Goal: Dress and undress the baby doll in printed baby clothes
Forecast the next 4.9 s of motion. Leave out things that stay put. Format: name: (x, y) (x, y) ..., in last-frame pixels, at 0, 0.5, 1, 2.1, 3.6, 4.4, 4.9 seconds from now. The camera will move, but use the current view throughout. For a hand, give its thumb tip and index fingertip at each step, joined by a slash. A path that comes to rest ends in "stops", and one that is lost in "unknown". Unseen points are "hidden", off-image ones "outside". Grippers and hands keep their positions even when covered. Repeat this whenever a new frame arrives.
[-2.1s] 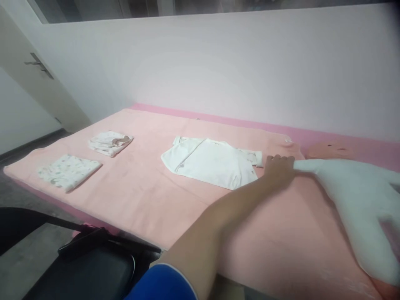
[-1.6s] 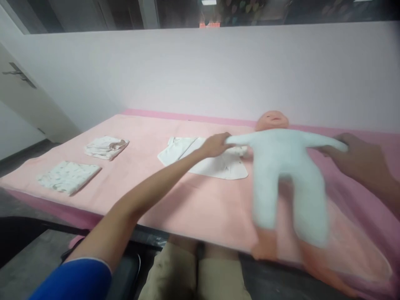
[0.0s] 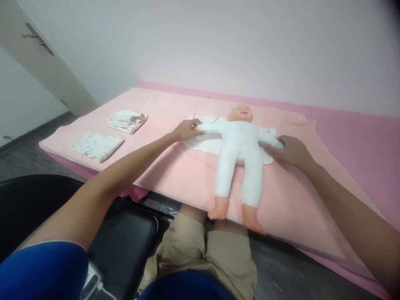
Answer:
baby doll with white cloth body: (240, 143) (241, 144) (242, 143) (236, 144) (220, 130) (216, 129) (216, 126)
white printed baby wrap shirt: (214, 142) (214, 142) (216, 139) (212, 138) (238, 146) stops
left hand: (204, 133)/(202, 128) (196, 129)/(198, 121) (211, 126)/(203, 123) (203, 117)/(202, 119) (196, 110)/(201, 108) (182, 122)/(184, 118) (214, 113)/(219, 105)

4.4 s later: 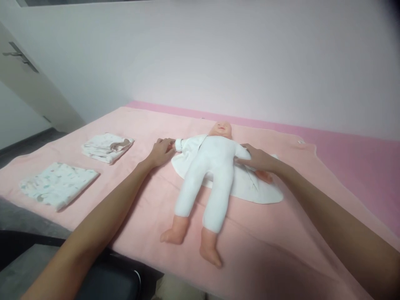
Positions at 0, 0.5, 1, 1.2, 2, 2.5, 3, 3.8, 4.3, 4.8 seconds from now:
baby doll with white cloth body: (215, 157) (215, 159) (211, 160) (211, 161) (207, 157) (204, 156) (209, 159) (214, 158) stops
white printed baby wrap shirt: (239, 178) (241, 178) (241, 178) (241, 178) (234, 178) (235, 173) (239, 174) (241, 168) stops
left hand: (175, 149)/(177, 144) (213, 145)/(218, 135) (255, 157)/(257, 149) (257, 149)/(256, 144) (254, 139)/(262, 136) (245, 152)/(248, 151) (244, 154)/(243, 144) (211, 137)/(220, 130) unknown
right hand: (237, 161)/(239, 147) (271, 180)/(272, 168) (280, 175)/(277, 164) (265, 175)/(265, 171) (247, 163)/(249, 158) (257, 155)/(259, 152) (255, 154)/(258, 150) (246, 147)/(250, 143) unknown

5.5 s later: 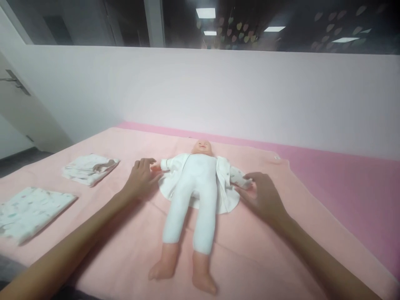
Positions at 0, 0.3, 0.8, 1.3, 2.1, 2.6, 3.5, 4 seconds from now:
white printed baby wrap shirt: (223, 185) (222, 184) (224, 188) (229, 192) (232, 186) stops
left hand: (163, 176)/(160, 167) (166, 181)/(158, 185) (155, 176)/(150, 180) (178, 167)/(177, 162) (239, 155)/(235, 156) (233, 159)/(234, 159) (221, 157)/(223, 162) (203, 152)/(206, 149)
right hand: (237, 190)/(244, 179) (229, 195)/(236, 198) (229, 196)/(234, 198) (249, 210)/(258, 220) (248, 208)/(259, 222) (250, 211)/(267, 225) (235, 228)/(227, 209) (237, 230)/(230, 210)

